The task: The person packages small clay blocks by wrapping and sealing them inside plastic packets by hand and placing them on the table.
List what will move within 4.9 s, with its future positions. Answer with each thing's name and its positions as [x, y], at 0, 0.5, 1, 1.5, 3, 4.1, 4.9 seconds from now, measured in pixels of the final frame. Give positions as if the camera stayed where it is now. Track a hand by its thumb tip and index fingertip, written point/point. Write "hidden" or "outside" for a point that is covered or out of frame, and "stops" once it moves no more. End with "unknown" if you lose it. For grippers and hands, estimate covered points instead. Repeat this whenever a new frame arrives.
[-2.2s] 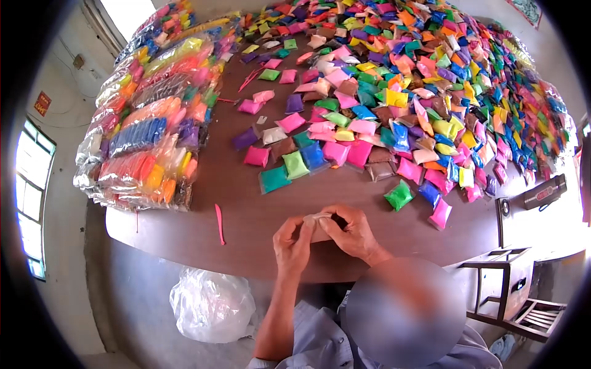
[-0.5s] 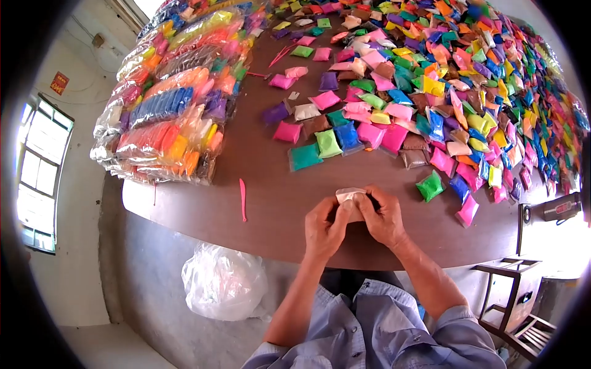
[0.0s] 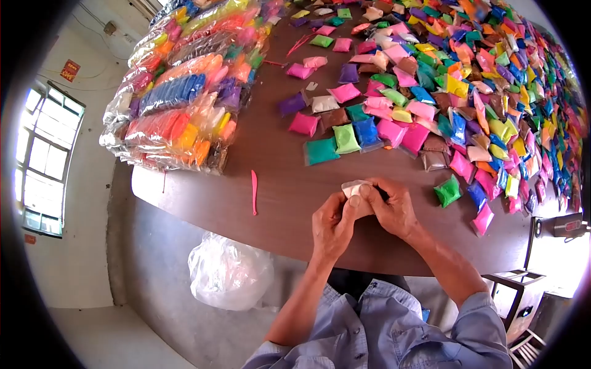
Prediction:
peach clay packet: [358, 198] [362, 197] [359, 202] [360, 199] [361, 212] [384, 199] [364, 230]
pink plastic clay knife: [254, 192] [254, 192] [254, 192] [254, 192] [254, 192] [254, 192] [272, 213]
left hand: [355, 195]/[355, 200] [356, 196]/[355, 199] [362, 208]/[356, 212] [360, 205]/[358, 209] [348, 203]/[351, 204] [253, 204]/[246, 205] [265, 222]/[263, 220]
right hand: [364, 190]/[362, 190] [369, 186]/[365, 187] [365, 196]/[363, 190] [369, 193]/[365, 192] [366, 201]/[366, 200] [384, 196]/[391, 196] [372, 252]/[375, 236]

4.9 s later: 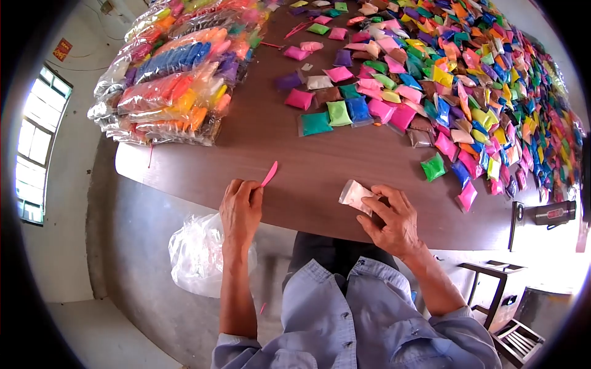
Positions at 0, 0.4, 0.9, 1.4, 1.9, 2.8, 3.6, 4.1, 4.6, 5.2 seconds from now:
pink plastic clay knife: [264, 182] [296, 191] [346, 197] [350, 200] [357, 185] [341, 200] [346, 215] [342, 215] [345, 218] [331, 210]
left hand: [257, 189]/[256, 188] [287, 198]/[285, 196] [340, 200]/[340, 198] [344, 201]/[342, 201] [355, 184]/[351, 185] [336, 202]/[334, 203] [344, 218]/[342, 218] [339, 219]/[338, 219] [342, 221]/[341, 221] [329, 215]/[325, 217]
right hand: [365, 220]/[368, 201] [365, 218]/[366, 202] [368, 218]/[368, 205] [369, 217]/[370, 205] [369, 216]/[371, 205] [367, 215]/[370, 201] [368, 207]/[369, 194] [368, 204]/[370, 195] [364, 211]/[369, 202] [361, 215]/[370, 196]

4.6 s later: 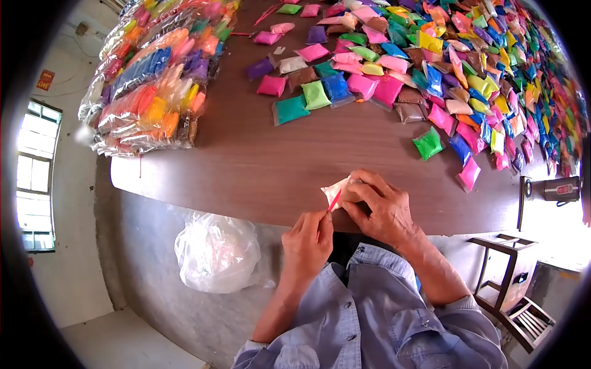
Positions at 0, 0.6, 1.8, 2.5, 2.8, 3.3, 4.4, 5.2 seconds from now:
peach clay packet: [339, 193] [344, 193] [348, 188] [278, 173] [262, 164] [252, 148] stops
pink plastic clay knife: [330, 209] [315, 202] [200, 173] stops
left hand: [327, 213]/[325, 214] [313, 207]/[309, 210] [197, 175]/[197, 178] stops
right hand: [349, 201]/[353, 191] [347, 205]/[354, 184] [339, 222]/[346, 189] [268, 198]/[266, 174] [257, 181]/[249, 165] [247, 159]/[238, 143] [407, 89]/[408, 77] [390, 144]/[387, 146]

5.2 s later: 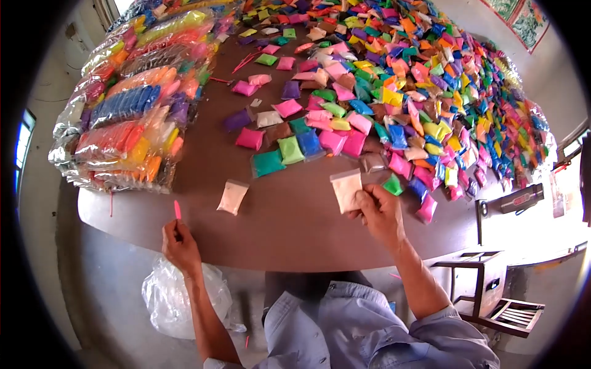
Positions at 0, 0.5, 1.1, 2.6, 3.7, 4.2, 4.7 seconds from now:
pink plastic clay knife: [179, 220] [198, 225] stops
peach clay packet: [347, 191] [324, 224] [309, 231] [321, 246] [319, 242] [316, 234] [317, 230]
left hand: [177, 223]/[177, 222] [194, 232]/[187, 226] [311, 239]/[302, 246] [309, 235]/[307, 238] [314, 238]/[310, 241] [317, 238]/[309, 243] [320, 237]/[316, 235]
right hand: [360, 193]/[357, 194] [335, 228]/[327, 223] [321, 233]/[318, 230] [340, 220]/[335, 226] [324, 231]/[325, 228] stops

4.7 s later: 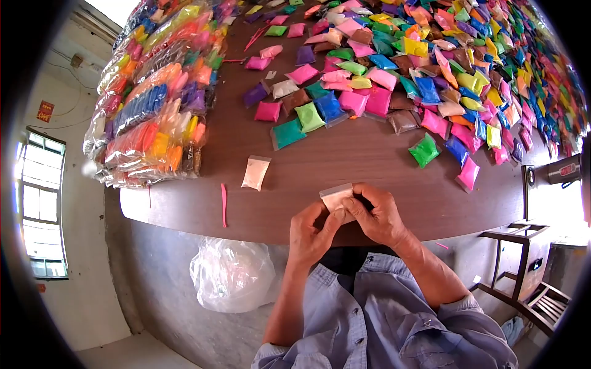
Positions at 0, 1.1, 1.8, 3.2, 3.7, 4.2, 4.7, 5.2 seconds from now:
peach clay packet: [339, 202] [335, 192] [336, 201] [337, 216] [338, 216] [335, 212] [333, 205] [328, 197]
left hand: [340, 210]/[339, 208] [341, 211]/[335, 204] [333, 209]/[333, 201] [330, 208]/[330, 207] [330, 208]/[330, 206] [327, 206]/[326, 211] [327, 208]/[326, 212] [327, 209]/[327, 205]

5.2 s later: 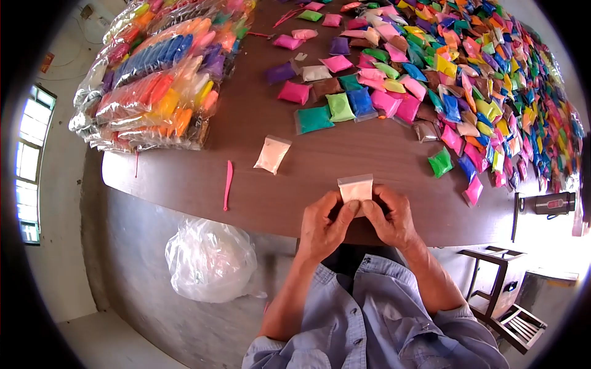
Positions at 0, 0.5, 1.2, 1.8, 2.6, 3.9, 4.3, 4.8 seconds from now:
peach clay packet: [356, 192] [359, 188] [359, 190] [358, 199] [363, 209] [359, 214] [361, 209] [362, 203]
left hand: [354, 204]/[353, 200] [358, 203]/[353, 197] [358, 203]/[354, 195] [352, 203]/[349, 202] [356, 202]/[353, 201] [351, 205]/[350, 198] [350, 201]/[349, 197] [354, 198]/[342, 204]

